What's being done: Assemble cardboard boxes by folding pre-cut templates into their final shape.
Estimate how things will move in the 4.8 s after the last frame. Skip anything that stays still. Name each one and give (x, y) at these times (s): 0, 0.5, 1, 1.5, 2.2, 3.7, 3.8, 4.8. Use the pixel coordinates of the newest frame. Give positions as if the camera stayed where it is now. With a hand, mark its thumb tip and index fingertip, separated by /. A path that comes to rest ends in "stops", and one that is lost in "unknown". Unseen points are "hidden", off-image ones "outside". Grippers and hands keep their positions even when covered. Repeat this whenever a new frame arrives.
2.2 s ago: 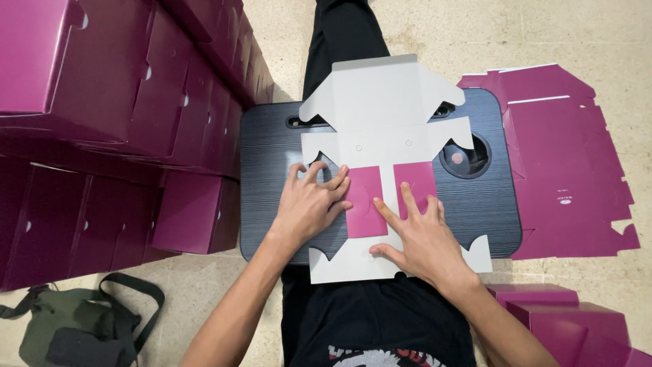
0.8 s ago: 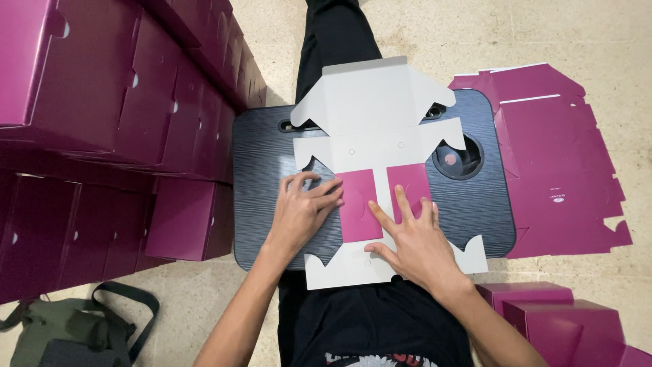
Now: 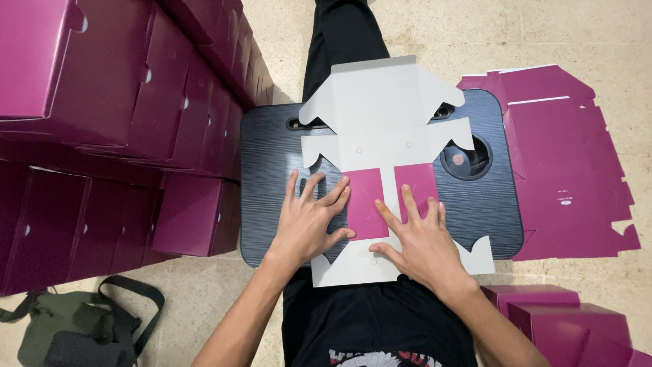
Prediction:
left hand: (355, 235)/(349, 193) (354, 233)/(350, 206) (354, 237)/(355, 228) (356, 237)/(353, 219) (371, 278)/(357, 240) (363, 308)/(334, 236) (338, 292)/(331, 240) (334, 224)/(341, 216)
right hand: (369, 245)/(378, 203) (369, 242)/(378, 202) (373, 235)/(380, 202) (372, 239)/(382, 200) (378, 240)/(383, 203) (444, 301)/(474, 223) (454, 284)/(472, 226) (447, 212)/(479, 197)

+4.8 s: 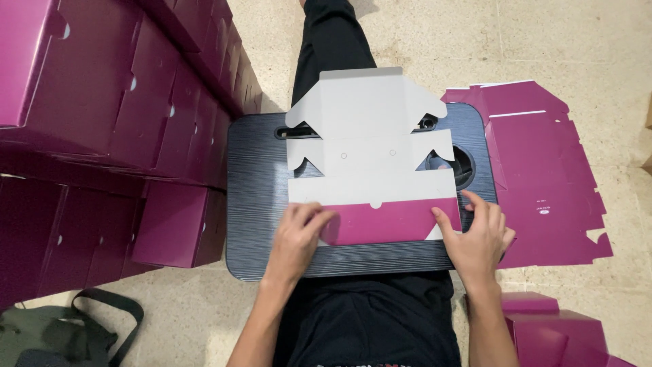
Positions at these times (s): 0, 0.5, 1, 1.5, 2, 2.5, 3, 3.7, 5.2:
magenta and white cardboard box template: (370, 171) (372, 171) (372, 170) (373, 169) (373, 169) (369, 167) (374, 168) (424, 168) (425, 177)
left hand: (324, 223)/(331, 215) (343, 236)/(352, 223) (349, 242)/(351, 225) (350, 240)/(352, 224) (350, 240)/(353, 223) (364, 242)/(348, 222) (352, 238)/(355, 221) (349, 190)/(362, 167) (322, 217)/(320, 169)
right hand: (434, 211)/(464, 196) (385, 223)/(393, 196) (346, 233)/(373, 186) (358, 239)/(393, 178) (398, 235)/(430, 183) (375, 233)/(423, 180) (414, 234)/(456, 183) (401, 247)/(413, 228) (421, 214)/(421, 186)

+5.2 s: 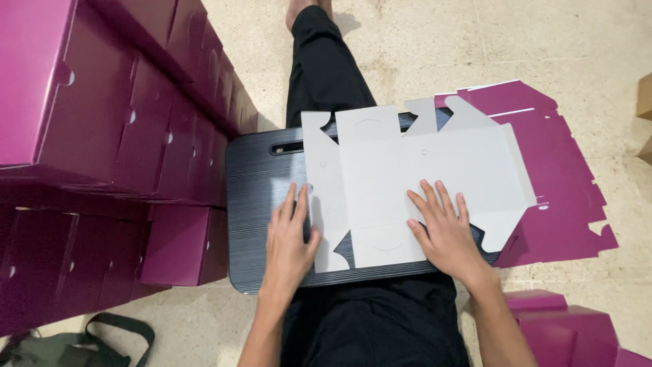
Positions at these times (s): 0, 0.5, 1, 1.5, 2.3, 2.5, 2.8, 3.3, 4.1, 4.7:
left hand: (311, 231)/(305, 185) (311, 268)/(324, 234) (327, 277)/(325, 245) (311, 214)/(309, 217) (319, 242)/(316, 228) (320, 243)/(321, 227) (316, 246)/(319, 229) (318, 251)/(319, 230) (322, 247)/(318, 230) (300, 149)/(290, 115)
right hand: (408, 222)/(407, 194) (352, 243)/(341, 227) (350, 241)/(342, 223) (339, 250)/(341, 237) (329, 244)/(326, 191) (321, 249)/(323, 189) (328, 250)/(329, 185) (321, 250)/(330, 183) (331, 249)/(328, 188) (332, 252)/(327, 193)

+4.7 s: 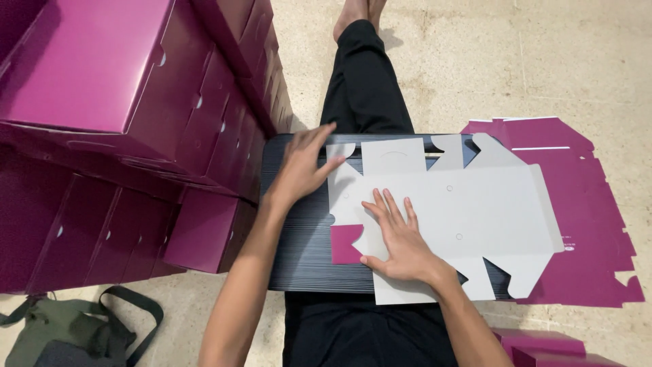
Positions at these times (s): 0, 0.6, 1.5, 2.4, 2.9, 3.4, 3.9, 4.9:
left hand: (342, 157)/(337, 123) (351, 183)/(348, 191) (337, 204)/(345, 175) (352, 176)/(342, 175) (341, 179)/(340, 168) (334, 180)/(332, 175) (332, 198)/(333, 190) (339, 280)/(347, 268)
right hand: (359, 263)/(361, 204) (364, 231)/(361, 205) (343, 178)/(371, 125) (348, 174)/(372, 125) (351, 174)/(372, 131) (351, 176)/(372, 136) (352, 175)/(373, 137) (407, 282)/(421, 231)

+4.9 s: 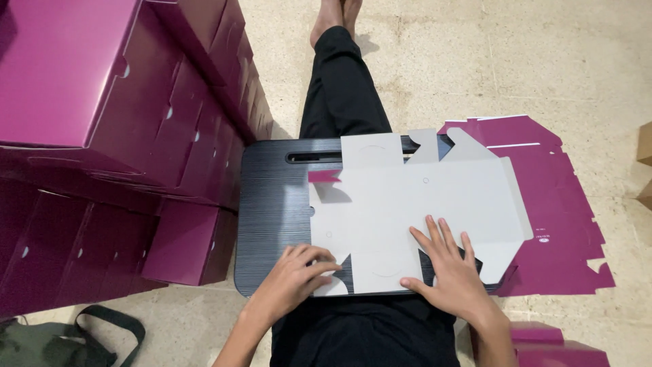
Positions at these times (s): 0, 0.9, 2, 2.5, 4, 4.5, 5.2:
magenta and white cardboard box template: (413, 208) (413, 199) (410, 185) (379, 189) (412, 182) (411, 183) (366, 207)
left hand: (332, 281)/(339, 268) (365, 252)/(374, 247) (375, 213)/(384, 187) (381, 222)/(379, 222) (372, 232)/(369, 230) (379, 238)/(375, 236) (358, 253)/(359, 239)
right hand: (399, 280)/(411, 228) (450, 278)/(448, 257) (415, 219)/(403, 202) (415, 237)/(402, 248) (415, 230)/(399, 222) (414, 237)/(399, 236) (378, 281)/(364, 266)

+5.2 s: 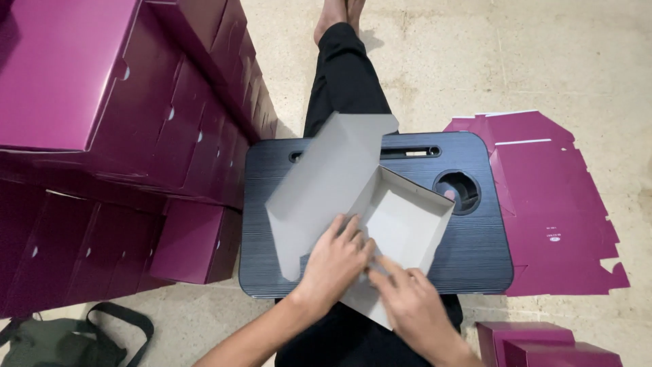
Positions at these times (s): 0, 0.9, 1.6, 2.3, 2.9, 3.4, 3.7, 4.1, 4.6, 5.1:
magenta and white cardboard box template: (372, 209) (354, 196) (394, 182) (385, 187) (375, 187) (384, 184) (385, 185) (387, 180) stops
left hand: (364, 256)/(365, 241) (341, 248)/(361, 242) (395, 229)/(413, 220) (357, 276)/(367, 253) (373, 243)/(370, 232) (396, 243)/(400, 228) (354, 214)/(360, 205) (346, 196)/(355, 186) (346, 194)/(358, 185) (343, 185)/(353, 175)
right hand: (384, 285)/(370, 270) (405, 250)/(392, 227) (451, 231)/(454, 214) (418, 230)/(408, 224) (412, 231)/(402, 230) (406, 242)/(395, 229) (381, 270)/(367, 254) (447, 191)/(454, 183) (433, 186)/(449, 168) (451, 176)/(479, 167)

